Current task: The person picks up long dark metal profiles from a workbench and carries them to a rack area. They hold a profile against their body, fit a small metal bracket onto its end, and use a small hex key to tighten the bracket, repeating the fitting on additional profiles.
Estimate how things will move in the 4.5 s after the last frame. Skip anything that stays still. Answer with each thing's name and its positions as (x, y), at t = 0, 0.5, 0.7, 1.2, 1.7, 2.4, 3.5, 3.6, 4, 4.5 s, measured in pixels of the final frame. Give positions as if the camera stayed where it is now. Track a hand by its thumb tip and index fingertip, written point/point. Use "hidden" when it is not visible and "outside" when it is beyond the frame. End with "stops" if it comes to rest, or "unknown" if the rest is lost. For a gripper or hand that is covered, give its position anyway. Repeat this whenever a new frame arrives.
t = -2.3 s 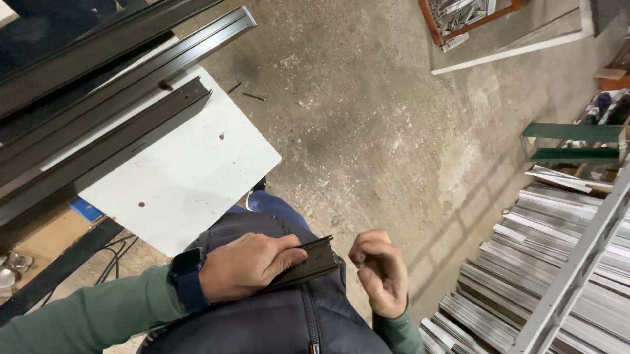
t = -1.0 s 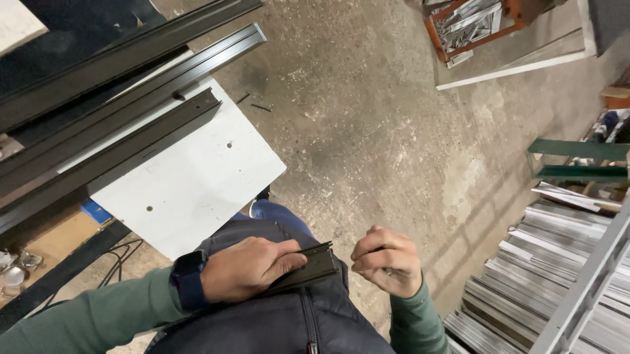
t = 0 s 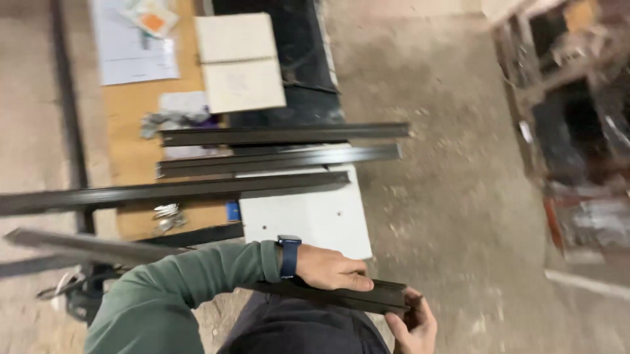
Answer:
long dark metal profile: (162, 257) (166, 179) outside (129, 228) (225, 225) (174, 246) (176, 240) (177, 242) (179, 245) (202, 245)
small thin metal hand tool: (420, 260) (429, 215) (339, 200) hidden hidden (367, 265) (345, 262) (337, 255) (377, 258) (353, 309)
left hand: (361, 280)/(353, 280) (180, 197)/(161, 158) outside outside/(13, 213) (154, 208)/(149, 221) (323, 275)/(298, 252) (321, 274)/(300, 250) (322, 275)/(300, 250) (324, 283)/(302, 261) (327, 275)/(309, 269)
right hand: (390, 312)/(403, 290) (417, 202)/(424, 186) (318, 208)/(317, 178) (380, 235)/(376, 201) (411, 259)/(407, 247) (370, 271)/(359, 257) (353, 259)/(345, 255) (352, 261)/(345, 255) (376, 260)/(373, 256) (356, 313)/(364, 313)

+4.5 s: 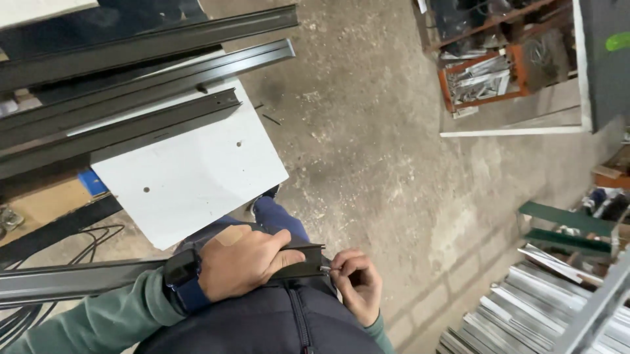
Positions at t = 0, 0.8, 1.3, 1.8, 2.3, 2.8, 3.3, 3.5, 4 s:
long dark metal profile: (123, 275) (117, 262) (296, 257) (292, 256) (295, 258) (296, 257) (295, 255) (296, 256) (301, 260)
small thin metal hand tool: (331, 269) (322, 244) (329, 271) (324, 262) (346, 271) (326, 267) (333, 272) (350, 271) (332, 278)
left hand: (302, 260)/(278, 254) (294, 252)/(275, 250) (296, 252)/(276, 248) (294, 247)/(278, 247) (296, 248)/(277, 246) (297, 248)/(276, 247) (296, 248)/(278, 247) (297, 247)/(278, 247) (299, 259)/(273, 248)
right hand: (335, 272)/(343, 273) (331, 251)/(353, 262) (331, 272)/(347, 278) (335, 268)/(357, 286) (347, 276)/(366, 288) (320, 270)/(336, 278) (340, 270)/(347, 288) (344, 271)/(356, 284) (321, 279)/(326, 272)

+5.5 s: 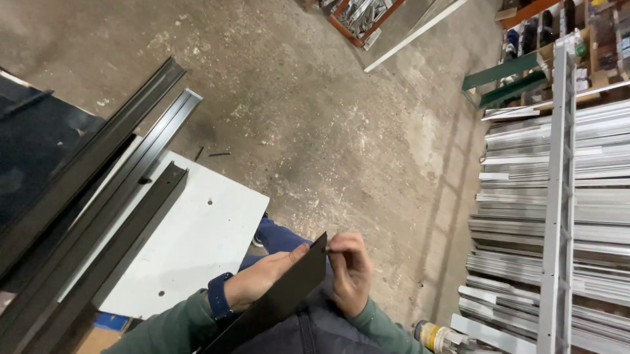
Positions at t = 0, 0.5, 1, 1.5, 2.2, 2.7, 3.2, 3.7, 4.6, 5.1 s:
long dark metal profile: (274, 303) (270, 316) (268, 318) (266, 315) (270, 309) (271, 306) (270, 309) stops
small thin metal hand tool: (333, 251) (350, 236) (336, 242) (337, 245) (330, 245) (336, 256) (346, 241) (326, 252) stops
left hand: (303, 245)/(315, 273) (303, 250)/(316, 281) (298, 252)/(317, 273) (298, 252)/(313, 277) (299, 254)/(315, 278) (299, 252)/(310, 278) (298, 255)/(301, 281) (298, 256)/(307, 279) stops
right hand: (331, 249)/(332, 247) (352, 238)/(356, 233) (340, 241)/(342, 238) (330, 246)/(329, 240) (329, 245)/(331, 236) (328, 245)/(330, 236) (346, 245)/(344, 241) (330, 256)/(329, 247) (337, 248)/(337, 248) (332, 257)/(339, 251)

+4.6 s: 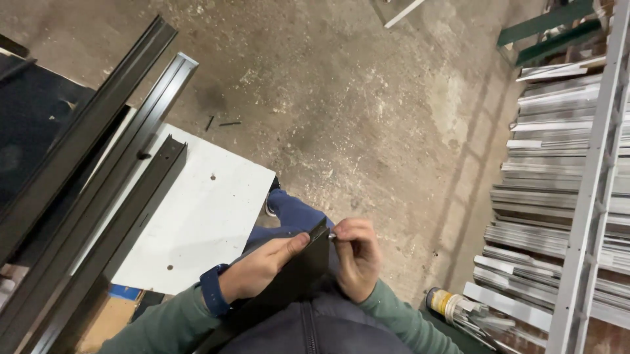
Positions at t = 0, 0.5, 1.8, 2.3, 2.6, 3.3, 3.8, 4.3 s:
small thin metal hand tool: (334, 236) (334, 235) (332, 234) (325, 232) (356, 227) (345, 257) (328, 258) (320, 233)
right hand: (341, 232)/(342, 232) (337, 241)/(344, 235) (341, 236)/(341, 227) (337, 234)/(354, 241) (339, 233)/(355, 223) (325, 272)/(332, 251) (334, 252)/(338, 254) (329, 237)/(347, 246)

